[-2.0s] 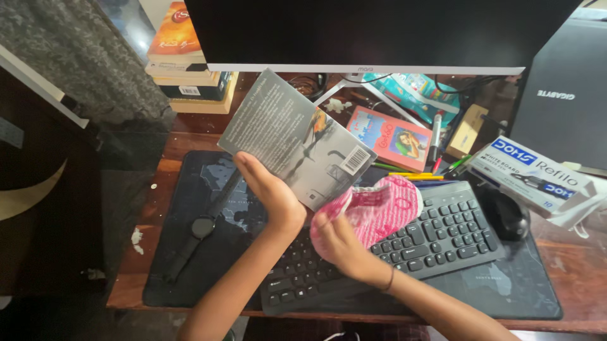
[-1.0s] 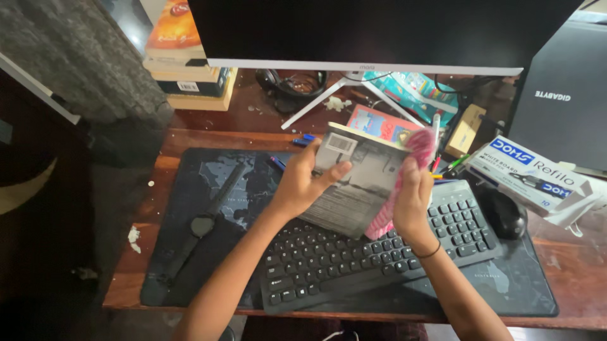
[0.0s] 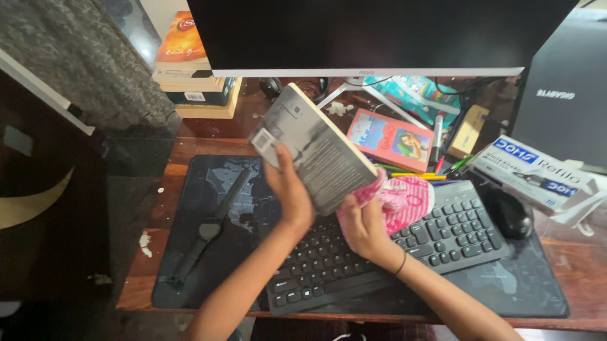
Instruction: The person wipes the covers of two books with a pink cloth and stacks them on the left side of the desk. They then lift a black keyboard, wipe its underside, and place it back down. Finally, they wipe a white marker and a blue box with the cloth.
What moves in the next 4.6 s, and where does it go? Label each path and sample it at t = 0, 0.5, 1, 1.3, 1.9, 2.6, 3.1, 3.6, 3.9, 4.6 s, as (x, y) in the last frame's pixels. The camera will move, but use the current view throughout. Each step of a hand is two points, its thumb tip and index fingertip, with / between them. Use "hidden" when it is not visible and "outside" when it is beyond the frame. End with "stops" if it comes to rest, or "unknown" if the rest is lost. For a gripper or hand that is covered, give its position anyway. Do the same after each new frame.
grey paperback book with bird cover: (313, 149) (309, 145) (279, 122) (332, 148) (316, 139) (369, 111) (177, 108) (170, 64) (183, 45) (176, 37)
pink patterned cloth: (394, 202) (389, 207) (386, 204) (400, 193) (386, 204) (368, 202) (359, 209) (360, 206) (364, 208) (357, 204)
left hand: (277, 148)/(280, 134) (264, 151)/(274, 137) (256, 143)/(240, 130) (307, 161)/(302, 151) (315, 166)/(327, 158) (312, 146)/(301, 134) (176, 154)/(158, 137) (141, 70)/(138, 61) (200, 79)/(185, 56) (190, 73)/(184, 47)
right hand: (347, 203)/(348, 188) (325, 219)/(327, 213) (326, 229)/(333, 203) (433, 162)/(448, 142) (326, 234)/(328, 210) (379, 165)/(392, 136) (338, 194)/(332, 175) (341, 199)/(333, 186) (345, 201)/(332, 187) (335, 197)/(329, 188)

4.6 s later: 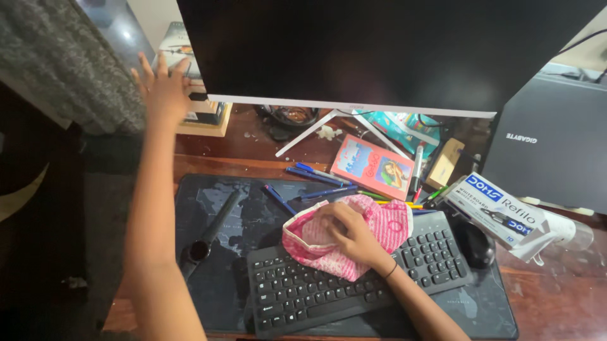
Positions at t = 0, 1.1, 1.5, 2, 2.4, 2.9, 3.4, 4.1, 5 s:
small pink book: (372, 167) (376, 158) (310, 164) (287, 177) (284, 189) (292, 207) (292, 200) (294, 213) (284, 161)
pink patterned cloth: (347, 234) (365, 233) (357, 231) (320, 172) (319, 169) (315, 171) (328, 181) (307, 171) (335, 175)
left hand: (189, 87)/(185, 62) (349, 159)/(335, 135) (288, 148)/(278, 133) (266, 152)/(283, 142) (261, 154)/(281, 137) (261, 152)/(285, 145) (263, 156)/(285, 148) (258, 154)/(278, 143) (248, 149)/(263, 136)
right hand: (326, 225)/(321, 216) (325, 256)/(323, 240) (334, 233)/(326, 223) (302, 155)/(302, 148) (293, 154)/(290, 130) (283, 189)/(274, 164) (297, 185)/(295, 158) (277, 175)/(272, 149) (311, 159)/(314, 148)

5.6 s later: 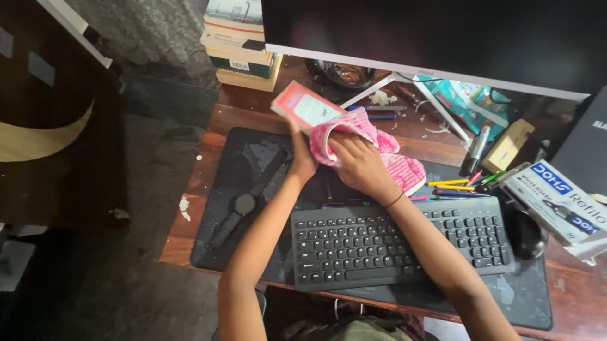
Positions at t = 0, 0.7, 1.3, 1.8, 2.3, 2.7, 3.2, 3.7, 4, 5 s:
small pink book: (308, 110) (330, 127) (332, 129) (339, 130) (329, 121) (329, 97) (329, 123) (351, 94) (349, 109) (341, 166)
pink patterned cloth: (365, 147) (385, 147) (377, 159) (381, 149) (376, 159) (358, 151) (403, 127) (352, 147) (351, 139) (356, 142)
left hand: (286, 123)/(312, 109) (305, 116)/(340, 115) (324, 123)/(340, 119) (333, 123)/(342, 119) (295, 121)/(331, 107) (302, 125)/(330, 107) (290, 120)/(328, 105) (320, 122)/(332, 112) (328, 126)/(346, 126) (322, 121)/(347, 130)
right hand: (340, 164)/(330, 139) (377, 142)/(373, 129) (370, 128)/(371, 105) (367, 119)/(375, 102) (350, 171)/(344, 152) (330, 147)/(325, 125) (380, 137)/(403, 111) (321, 157)/(323, 126) (320, 130)/(322, 100) (331, 119)/(329, 89)

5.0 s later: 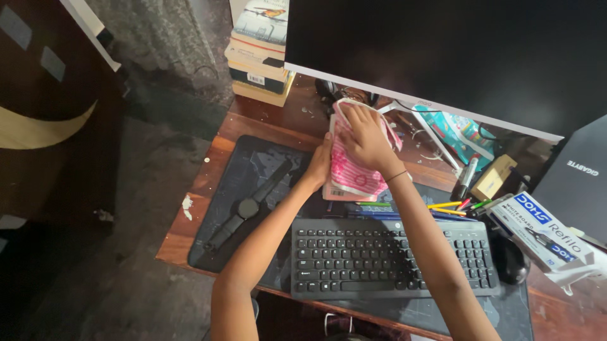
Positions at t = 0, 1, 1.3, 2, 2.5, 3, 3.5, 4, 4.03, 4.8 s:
small pink book: (340, 180) (343, 136) (336, 134) (331, 138) (335, 143) (330, 142) (339, 141) (339, 138) (339, 138) (368, 170)
pink patterned cloth: (360, 156) (359, 177) (362, 168) (360, 172) (362, 180) (365, 176) (386, 185) (373, 182) (374, 182) (409, 167)
left hand: (327, 135)/(349, 147) (311, 129)/(341, 130) (310, 130)/(335, 125) (303, 135)/(332, 127) (301, 137)/(328, 128) (298, 134)/(328, 127) (302, 130)/(326, 124) (323, 132)/(335, 126) (324, 131)/(335, 126) (363, 159)/(370, 152)
right hand: (339, 133)/(340, 105) (323, 202)/(316, 184) (343, 194)/(326, 178) (331, 211)/(314, 197) (335, 217)/(319, 208) (330, 216)/(318, 203) (403, 175)/(408, 154) (380, 146)/(383, 132) (381, 146)/(383, 133) (417, 124)/(420, 116)

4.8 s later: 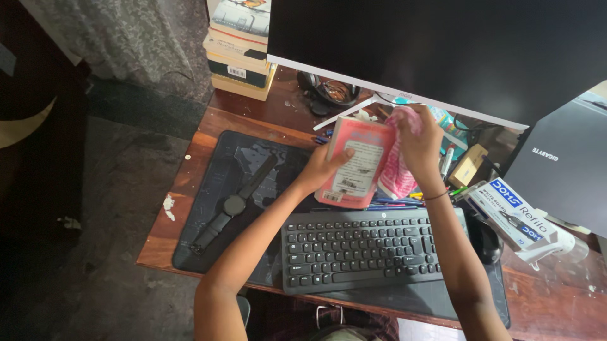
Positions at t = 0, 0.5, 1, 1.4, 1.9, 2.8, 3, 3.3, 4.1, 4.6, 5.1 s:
grey paperback book with bird cover: (243, 14) (243, 14) (243, 14) (243, 14) (246, 17) outside (149, 27) (242, 38) (259, 23) (259, 27) (252, 32)
small pink book: (356, 163) (355, 144) (353, 120) (327, 121) (278, 120) (216, 64) (251, 39) (276, 34) hidden hidden hidden
pink patterned cloth: (398, 156) (373, 145) (418, 178) stops
left hand: (350, 153)/(356, 146) (346, 156)/(358, 137) (346, 143)/(340, 119) (292, 98)/(290, 96) (239, 42)/(231, 39) (21, 37)/outside (152, 70)/(121, 49) (231, 68)/(211, 47) (238, 60)/(230, 27) (244, 57)/(236, 27) (231, 51)/(230, 30)
right hand: (401, 116)/(404, 108) (387, 134)/(382, 124) (344, 196)/(363, 136) (324, 149)/(336, 118) (292, 141)/(288, 119) (237, 68)/(238, 62) (260, 55)/(263, 53) (242, 94)/(249, 60) (259, 71)/(245, 37) (249, 56)/(243, 37) (243, 75)/(238, 55)

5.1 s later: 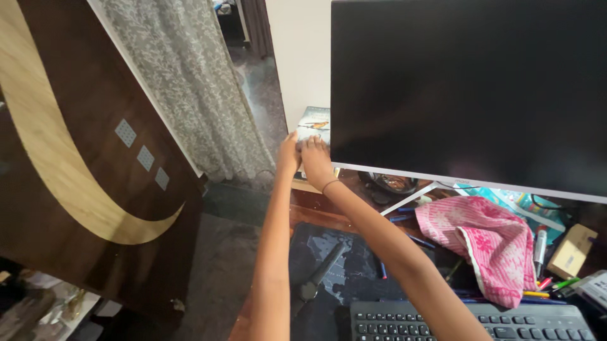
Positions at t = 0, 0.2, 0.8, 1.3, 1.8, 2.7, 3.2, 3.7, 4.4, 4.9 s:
pink patterned cloth: (480, 242) (480, 242) (480, 242) (480, 242) (498, 228) (408, 219) (396, 219) (396, 219) (406, 223) (440, 247)
white and blue DOMS marker box: (594, 292) (594, 292) (594, 292) (594, 292) (594, 292) outside outside outside outside outside
white marker with black cap: (540, 250) (540, 250) (540, 250) (540, 250) (540, 250) (540, 250) (540, 250) (525, 228) (388, 195) hidden
left hand: (300, 141)/(299, 126) (303, 141)/(296, 123) (295, 151)/(294, 123) (320, 175)/(329, 173) (504, 286)/(520, 259) (382, 215)/(391, 208) (462, 255)/(461, 250) (526, 261)/(525, 243) (373, 179)/(382, 176) outside/(413, 333)
right hand: (309, 157)/(305, 143) (309, 157)/(307, 141) (304, 148)/(299, 135) (397, 233)/(386, 212) outside outside outside outside (421, 246)/(426, 232) (489, 293)/(495, 287)

